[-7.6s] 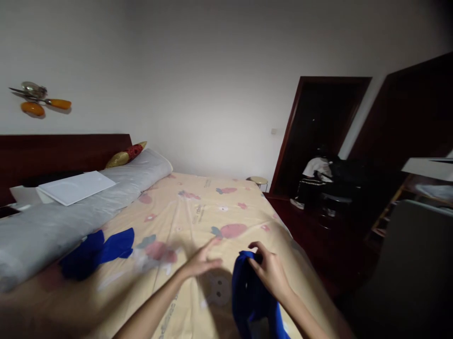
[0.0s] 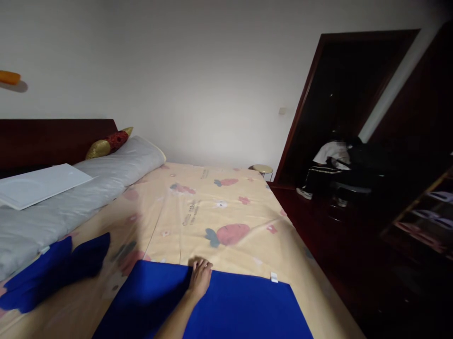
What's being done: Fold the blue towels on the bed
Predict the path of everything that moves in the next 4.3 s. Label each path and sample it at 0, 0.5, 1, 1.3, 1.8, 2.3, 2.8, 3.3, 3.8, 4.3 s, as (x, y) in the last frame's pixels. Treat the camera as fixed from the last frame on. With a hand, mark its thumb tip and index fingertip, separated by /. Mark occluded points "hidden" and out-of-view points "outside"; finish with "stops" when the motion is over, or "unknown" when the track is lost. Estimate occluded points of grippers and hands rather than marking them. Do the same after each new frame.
blue towel: (211, 305) (210, 306) (217, 313) (211, 301) (205, 330) (212, 272) outside (218, 326) stops
left hand: (210, 271)/(215, 270) (210, 269)/(212, 271) (176, 219)/(177, 217) (145, 246)/(153, 234) (150, 253)/(147, 255) (152, 277)/(156, 279) outside outside/(189, 337) outside/(205, 321) (214, 284)/(219, 266)

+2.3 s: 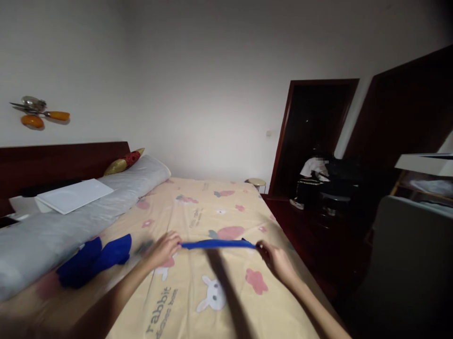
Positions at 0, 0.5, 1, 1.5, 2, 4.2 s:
blue towel: (217, 244) (220, 302) (221, 299) (221, 299) (221, 299) (221, 294)
left hand: (180, 245)/(182, 247) (187, 332)/(183, 338) (199, 324)/(200, 301) (207, 308)/(212, 289) (217, 268)/(221, 254) (182, 312)/(185, 319)
right hand: (258, 249)/(256, 252) outside (236, 338)/(239, 314) (227, 315)/(227, 293) (221, 271)/(221, 259) (258, 324)/(254, 327)

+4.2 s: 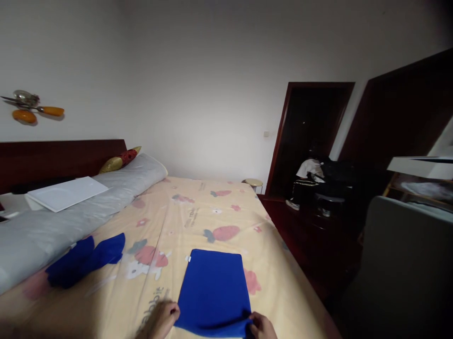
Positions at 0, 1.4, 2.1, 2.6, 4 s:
left hand: (175, 310)/(178, 317) (194, 338)/(207, 317) (172, 331)/(186, 318) (182, 308)/(188, 293) (186, 309)/(192, 291)
right hand: (250, 322)/(246, 325) outside/(224, 325) outside/(244, 338) (244, 324)/(240, 309) (241, 321)/(237, 305)

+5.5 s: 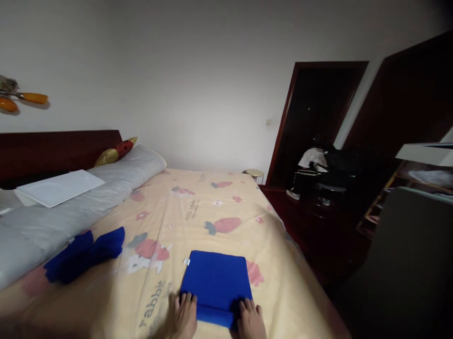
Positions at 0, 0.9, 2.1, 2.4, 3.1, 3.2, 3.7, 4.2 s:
left hand: (190, 314)/(198, 299) (188, 301)/(192, 284) (204, 309)/(214, 297) (183, 297)/(188, 284) (194, 316)/(207, 298) (193, 325)/(211, 303) (194, 304)/(204, 290) (185, 293)/(185, 284)
right hand: (239, 320)/(234, 306) (243, 319)/(241, 298) (220, 314)/(213, 300) (242, 310)/(238, 295) (241, 317)/(233, 302) (241, 320)/(233, 305) (237, 304)/(230, 297) (237, 303)/(234, 291)

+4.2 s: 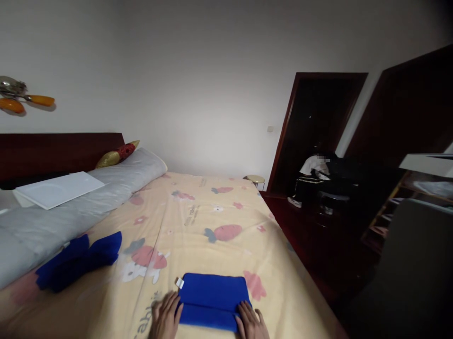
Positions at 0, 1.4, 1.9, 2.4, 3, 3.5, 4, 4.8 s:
left hand: (182, 306)/(183, 295) (200, 331)/(213, 320) (189, 314)/(196, 302) (185, 311)/(190, 299) (182, 308)/(185, 293) (186, 320)/(197, 301) (202, 320)/(210, 301) (194, 322)/(208, 302)

